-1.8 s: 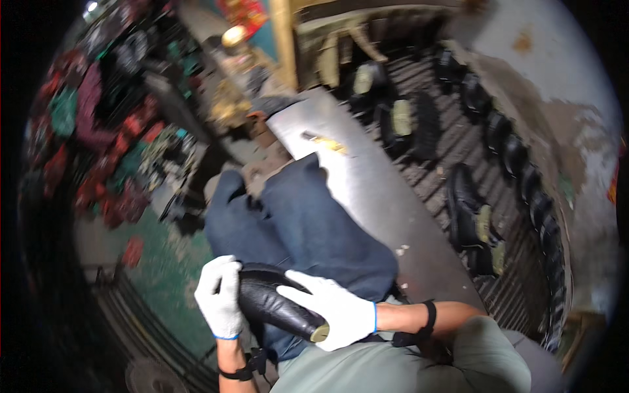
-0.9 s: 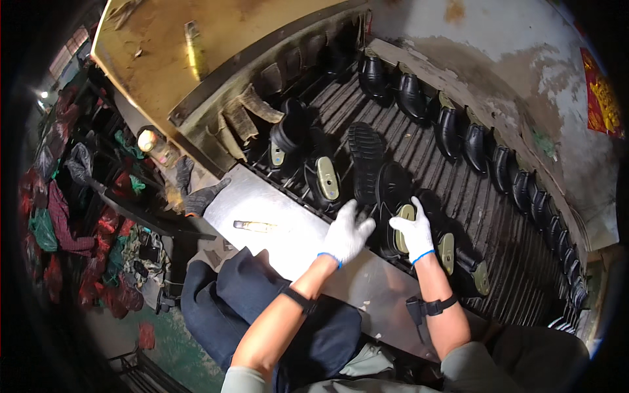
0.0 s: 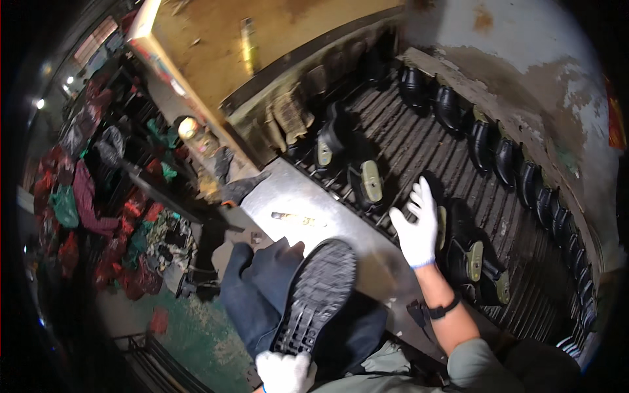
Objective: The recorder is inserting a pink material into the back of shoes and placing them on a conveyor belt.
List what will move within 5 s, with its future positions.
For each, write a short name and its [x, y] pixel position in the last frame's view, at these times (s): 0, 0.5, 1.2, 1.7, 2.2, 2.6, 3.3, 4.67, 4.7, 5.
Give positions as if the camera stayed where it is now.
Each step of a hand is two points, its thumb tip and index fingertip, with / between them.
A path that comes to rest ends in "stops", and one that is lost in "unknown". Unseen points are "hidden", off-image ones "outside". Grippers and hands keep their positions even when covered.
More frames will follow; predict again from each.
black leather shoe on a last: [366, 180] [388, 182] [374, 181] [382, 172] [355, 246] [305, 299] [280, 334] [254, 339] stops
black rubber sole: [316, 295] [313, 330] [267, 338] [272, 340] [268, 350] [228, 322] [226, 322] [217, 297] stops
black rubber sole: [333, 126] [333, 126] [336, 198] [322, 230] stops
left hand: [310, 361]/[304, 360] [321, 303]/[304, 273] [249, 319]/[247, 297] [266, 323]/[257, 287] [239, 327]/[250, 296] [192, 327]/[207, 276] [206, 328]/[213, 274] [199, 329]/[224, 267] stops
right hand: [392, 213]/[422, 180] [380, 188]/[400, 167] [354, 255]/[356, 225] [383, 189]/[390, 172] [398, 268]/[344, 233] [335, 359]/[332, 288] [322, 377]/[310, 318] [315, 375]/[302, 315] stops

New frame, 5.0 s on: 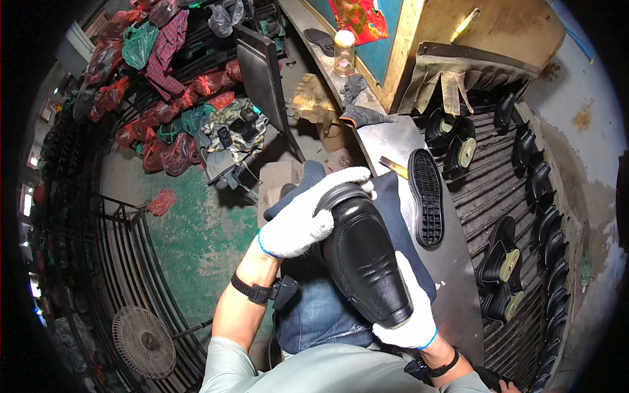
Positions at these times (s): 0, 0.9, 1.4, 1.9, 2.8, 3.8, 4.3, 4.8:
black leather shoe on a last: [366, 260] [357, 251] [351, 275] [351, 264] [338, 225] [321, 257] [368, 281] [337, 294]
black rubber sole: [340, 197] [333, 212] [349, 261] [370, 328] [344, 243] [319, 308] [336, 277] [334, 249]
left hand: [331, 223]/[365, 173] [348, 283]/[369, 183] [360, 333]/[376, 319] [364, 331]/[376, 315] [343, 259]/[325, 232] [353, 307]/[281, 254] [314, 299]/[304, 251] [282, 264]/[321, 248]
right hand: [369, 329]/[396, 257] [354, 303]/[371, 245] [383, 208]/[361, 193] [409, 356]/[380, 340] [365, 266]/[363, 230] [370, 303]/[365, 271] [405, 278]/[368, 267] [366, 284]/[356, 258]

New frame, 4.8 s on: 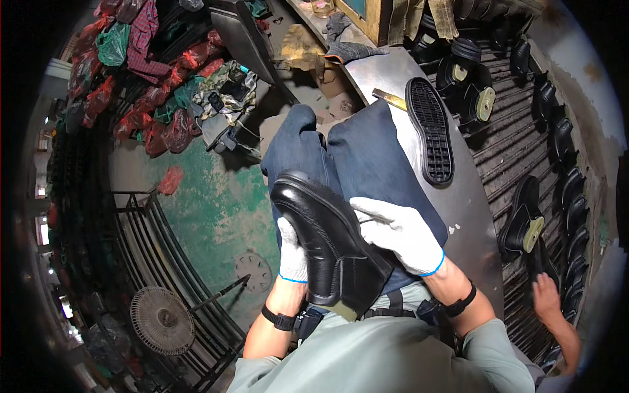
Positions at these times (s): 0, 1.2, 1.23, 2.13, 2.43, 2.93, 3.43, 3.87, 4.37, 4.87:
black leather shoe on a last: [332, 246] [510, 192] [510, 193] [522, 208] stops
black rubber sole: [329, 196] [493, 186] [496, 187] hidden hidden hidden hidden hidden hidden hidden
black rubber sole: [429, 131] [431, 135] [429, 134] [360, 229] [358, 231] [332, 188] [330, 146] [323, 145] [357, 191] [355, 273]
black leather shoe on a last: [478, 100] [478, 100] [478, 100] [515, 173] [467, 179] [384, 217] [363, 221] [352, 212] [354, 217] [354, 207]
left hand: [275, 218]/[319, 197] [444, 204]/[441, 195] [443, 195]/[440, 195] [363, 182]/[351, 158] [328, 181]/[353, 156] [308, 147]/[346, 124] [294, 172]/[347, 116] [299, 186]/[345, 116] [372, 295]/[395, 283] [375, 285]/[391, 266]
right hand: [365, 233]/[354, 205] [514, 207]/[517, 204] [516, 200]/[520, 194] [525, 202]/[499, 161] [470, 223]/[465, 192] [386, 287]/[421, 212] [376, 287]/[403, 221] [366, 279]/[396, 205] [398, 188]/[375, 127] [396, 311]/[374, 291]

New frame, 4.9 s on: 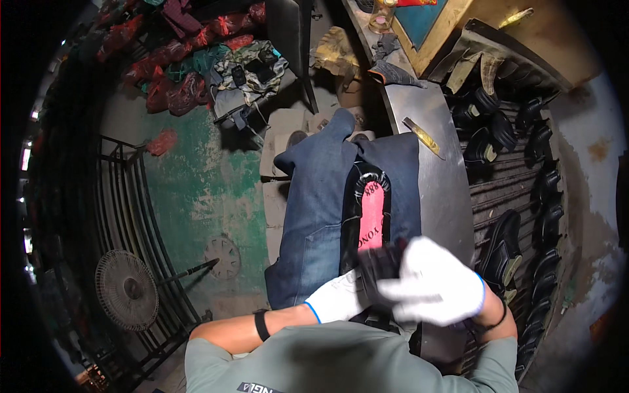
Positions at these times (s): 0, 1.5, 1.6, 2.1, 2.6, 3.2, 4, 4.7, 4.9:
black rubber sole: [379, 277] [347, 256] [352, 264] [357, 230] [364, 200] [392, 198] hidden hidden hidden
black leather shoe on a last: [368, 216] [386, 188] [385, 203] [398, 234] [392, 237] [454, 246] [535, 221] stops
yellow utility knife: [424, 138] [424, 138] [424, 138] [424, 138] [424, 138] [424, 138] [413, 153] [497, 74] [512, 20]
left hand: [363, 295]/[382, 280] [398, 277]/[337, 192] [394, 273]/[335, 192] [330, 187]/[331, 163] [356, 243]/[326, 171] [396, 209]/[393, 172] [410, 137]/[406, 135] [463, 105]/[461, 96] [428, 160]/[430, 150]
right hand: [402, 319]/[387, 297] [389, 261]/[397, 229] [405, 262]/[408, 221] [422, 243]/[384, 224] [364, 281]/[391, 192] [419, 301]/[437, 232] [500, 175]/[529, 166] [516, 77]/[512, 84] [519, 19]/[522, 26]

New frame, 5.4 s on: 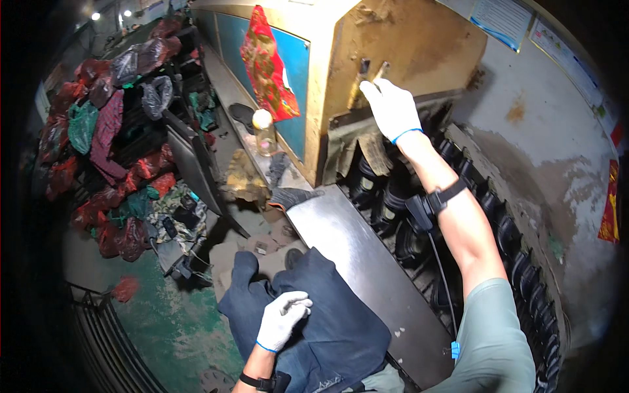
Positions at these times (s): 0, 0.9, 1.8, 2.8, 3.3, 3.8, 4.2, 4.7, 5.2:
black leather shoe on a last: [402, 231] [402, 231] [385, 292] [312, 349] [307, 341] [302, 337] [304, 318] [287, 325] [289, 319]
black rubber sole: hidden [303, 331] [300, 349] [275, 297] [273, 289] [300, 311] [329, 355] [332, 364] [305, 332]
left hand: [304, 308]/[306, 297] [301, 338]/[289, 311] [292, 326]/[296, 297] [260, 347]/[286, 279] [263, 337]/[289, 275] outside/[357, 379] [333, 379]/[348, 363] [316, 372]/[309, 348] [294, 339]/[271, 318]
right hand: [367, 93]/[379, 90] [406, 247]/[435, 235] [406, 320]/[372, 299] [338, 390]/[342, 337] [332, 380]/[336, 325] [329, 332]/[305, 278] [343, 369]/[320, 354] [344, 378]/[313, 362] [315, 334]/[310, 307]

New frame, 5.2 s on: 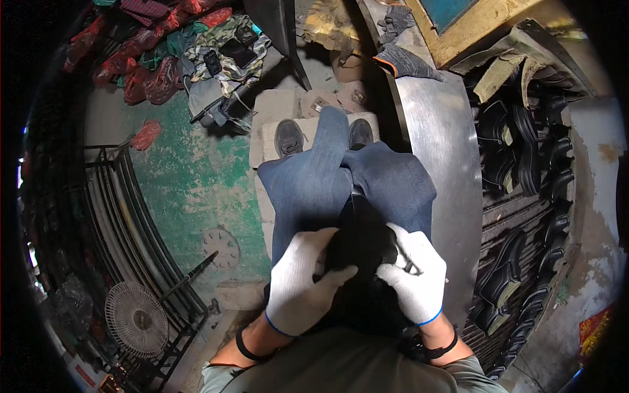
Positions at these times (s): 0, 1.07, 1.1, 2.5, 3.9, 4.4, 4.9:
black leather shoe on a last: [361, 246] [393, 333] [396, 328] outside [536, 298] stops
black rubber sole: [361, 253] [343, 241] [346, 240] [347, 271] [509, 248] hidden hidden
black leather shoe on a last: [501, 175] [501, 175] [501, 175] [501, 175] [501, 175] [508, 192] [510, 177]
black rubber sole: [528, 162] [528, 162] [528, 162] [528, 162] [396, 247] [360, 259] [375, 260]
left hand: [353, 272]/[331, 231] [368, 336]/[388, 313] [369, 337]/[389, 312] [372, 303]/[350, 238] [424, 289]/[425, 229] [383, 259]/[384, 212] [408, 272]/[415, 217]
right hand: [379, 270]/[388, 230] [421, 279]/[390, 261] [420, 280]/[389, 265] [364, 331]/[382, 246] [455, 276]/[463, 253] [505, 193]/[505, 186] [502, 167]/[510, 170]

